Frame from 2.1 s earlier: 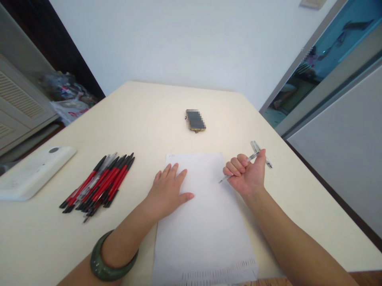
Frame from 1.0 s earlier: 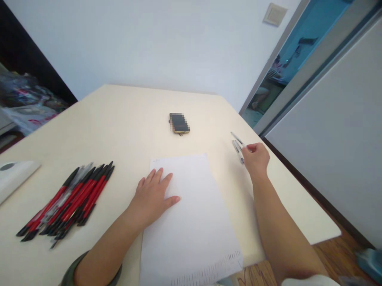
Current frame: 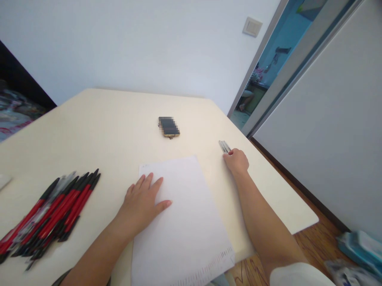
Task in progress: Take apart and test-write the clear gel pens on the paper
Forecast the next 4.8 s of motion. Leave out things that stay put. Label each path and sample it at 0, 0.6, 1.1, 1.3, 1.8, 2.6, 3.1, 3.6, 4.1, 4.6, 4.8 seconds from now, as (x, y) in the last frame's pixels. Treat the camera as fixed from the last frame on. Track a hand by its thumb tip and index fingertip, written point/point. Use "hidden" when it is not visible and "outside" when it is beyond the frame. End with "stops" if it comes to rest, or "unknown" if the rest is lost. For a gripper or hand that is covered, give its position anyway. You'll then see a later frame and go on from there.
clear gel pen: hidden hidden hidden hidden (59, 190) (173, 186) (175, 197) (176, 198) stops
right hand: (227, 155)/(231, 155) (182, 187)/(186, 188) (182, 187)/(186, 189) (182, 187)/(186, 189) (182, 186)/(186, 188) (175, 188)/(175, 199) (174, 197)/(176, 205) (174, 193)/(170, 206) (174, 193)/(174, 199) (174, 191)/(171, 199) (173, 195)/(174, 199)

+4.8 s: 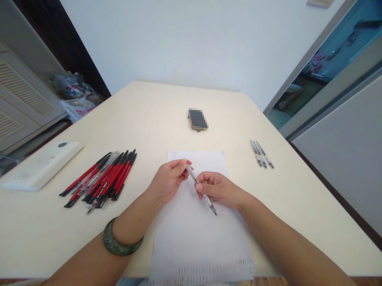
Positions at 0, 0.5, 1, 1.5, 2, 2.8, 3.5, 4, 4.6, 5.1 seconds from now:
clear gel pen: (202, 191) (201, 191) (202, 191) (202, 194) (206, 202) (209, 207) (210, 204) (211, 204) (215, 197) (216, 196)
translucent pen front barrel: hidden hidden hidden hidden (186, 165) (179, 162) (177, 161) (176, 166) (175, 172) (175, 172)
black ink refill: hidden hidden hidden hidden (195, 181) (194, 185) (199, 179) (203, 177) (206, 171) (208, 171)
left hand: (187, 161)/(191, 165) (187, 161)/(191, 165) (186, 160)/(191, 163) (190, 165)/(190, 166) (182, 159)/(185, 158) (176, 155)/(179, 156) (181, 161)/(179, 162) (178, 164)/(174, 160) (199, 203)/(191, 209) (193, 197)/(190, 202)
right hand: (198, 186)/(198, 190) (199, 183)/(195, 188) (200, 181)/(193, 185) (198, 188)/(199, 188) (198, 189)/(199, 194) (198, 195)/(198, 197) (199, 186)/(202, 192) (205, 186)/(203, 188) (207, 180)/(210, 184) (208, 178)/(212, 182)

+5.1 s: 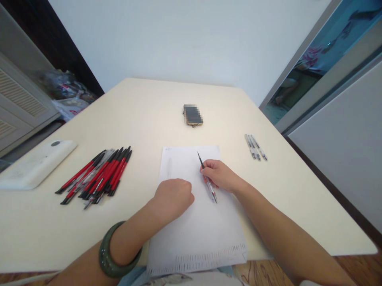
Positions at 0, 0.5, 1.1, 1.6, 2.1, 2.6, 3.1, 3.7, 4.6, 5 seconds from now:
clear gel pen: (211, 188) (211, 187) (202, 190) (202, 192) (201, 190) (219, 170) (211, 168) (211, 168) (222, 162) (198, 187)
left hand: (189, 190)/(186, 195) (187, 167)/(185, 169) (207, 193)/(198, 205) (205, 196)/(197, 207) (205, 189)/(197, 201) (207, 192)/(198, 203) (209, 207)/(206, 209) (209, 208)/(206, 209) (209, 207)/(207, 204) (206, 194)/(205, 187)
right hand: (203, 172)/(206, 176) (203, 171)/(205, 175) (200, 169)/(200, 175) (201, 163)/(207, 172) (200, 169)/(206, 180) (215, 160)/(223, 167) (231, 154)/(232, 162) (221, 156)/(226, 164) (220, 165)/(218, 157) (203, 187)/(202, 182)

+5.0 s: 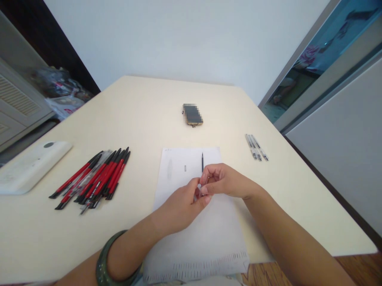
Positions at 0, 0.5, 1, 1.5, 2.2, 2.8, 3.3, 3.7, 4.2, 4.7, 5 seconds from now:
small metal pen spring: (185, 168) (185, 168) (185, 168) (185, 168) (185, 168) (185, 168) (185, 168) (185, 168) (185, 168) (194, 164) (202, 161)
black ink refill: (202, 164) (202, 164) (210, 166) (217, 155) (214, 160) (218, 156) (211, 162) (206, 169) (209, 177) (208, 175) (206, 174)
left hand: (208, 196)/(206, 189) (203, 193)/(207, 190) (204, 193)/(207, 191) (203, 193)/(206, 190) (204, 192)/(207, 190) (203, 194)/(207, 192) (204, 193)/(207, 192) (204, 191)/(205, 194) (206, 200)/(204, 200) (206, 198)/(205, 198) (206, 195)/(206, 197)
right hand: (205, 190)/(204, 185) (209, 163)/(208, 163) (216, 169)/(210, 161) (218, 158)/(216, 156) (215, 158)/(215, 157) (220, 153)/(220, 151) (212, 162)/(212, 160) (209, 174)/(199, 168) (189, 167)/(194, 169) (197, 165)/(197, 167) (213, 156)/(209, 156)

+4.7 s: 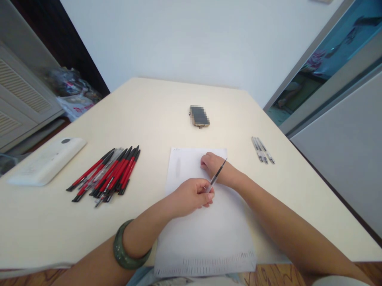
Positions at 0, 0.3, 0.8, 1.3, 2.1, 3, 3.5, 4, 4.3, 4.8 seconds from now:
clear gel pen: (209, 188) (208, 188) (208, 187) (209, 188) (210, 192) (209, 190) (209, 189) (210, 189) (207, 184) (203, 180)
translucent pen front barrel: (178, 168) (178, 168) (178, 168) (178, 168) (178, 168) (227, 147) (240, 148) (236, 150) stops
small metal pen spring: (204, 164) (212, 161) (229, 154) (225, 160) (225, 168) (222, 161) (223, 160) (224, 162) (224, 160) (225, 158)
left hand: (215, 197)/(213, 197) (215, 194)/(214, 196) (215, 195)/(214, 196) (216, 194)/(215, 196) (217, 203)/(214, 202) (217, 199)/(215, 198) (217, 198)/(214, 198) (216, 198)/(214, 198) (213, 188)/(214, 192) (210, 182)/(212, 185)
right hand: (204, 165)/(204, 167) (221, 157)/(216, 156) (233, 152)/(228, 149) (228, 157)/(223, 153) (207, 167)/(202, 163) (225, 144)/(222, 145) (247, 145)/(241, 144) (239, 149)/(234, 147) stops

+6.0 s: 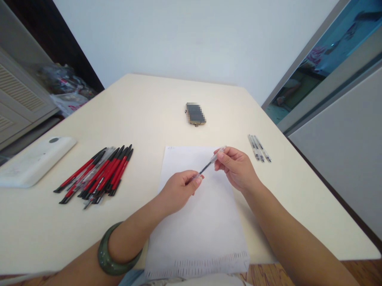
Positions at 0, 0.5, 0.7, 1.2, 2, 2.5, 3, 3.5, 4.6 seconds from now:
translucent pen front barrel: (217, 155) (217, 156) (216, 156) (214, 158) (212, 160) (211, 161) stops
left hand: (202, 179)/(203, 186) (203, 180)/(201, 190) (203, 179)/(204, 185) (200, 175)/(202, 181) (195, 171)/(199, 181) (196, 171)/(200, 179) (195, 170)/(200, 178) (194, 169)/(199, 180) (200, 177)/(203, 186)
right hand: (219, 155)/(217, 156) (218, 155)/(217, 157) (217, 156)/(216, 159) (214, 158)/(213, 162) (212, 160)/(213, 165) (210, 161)/(212, 167) stops

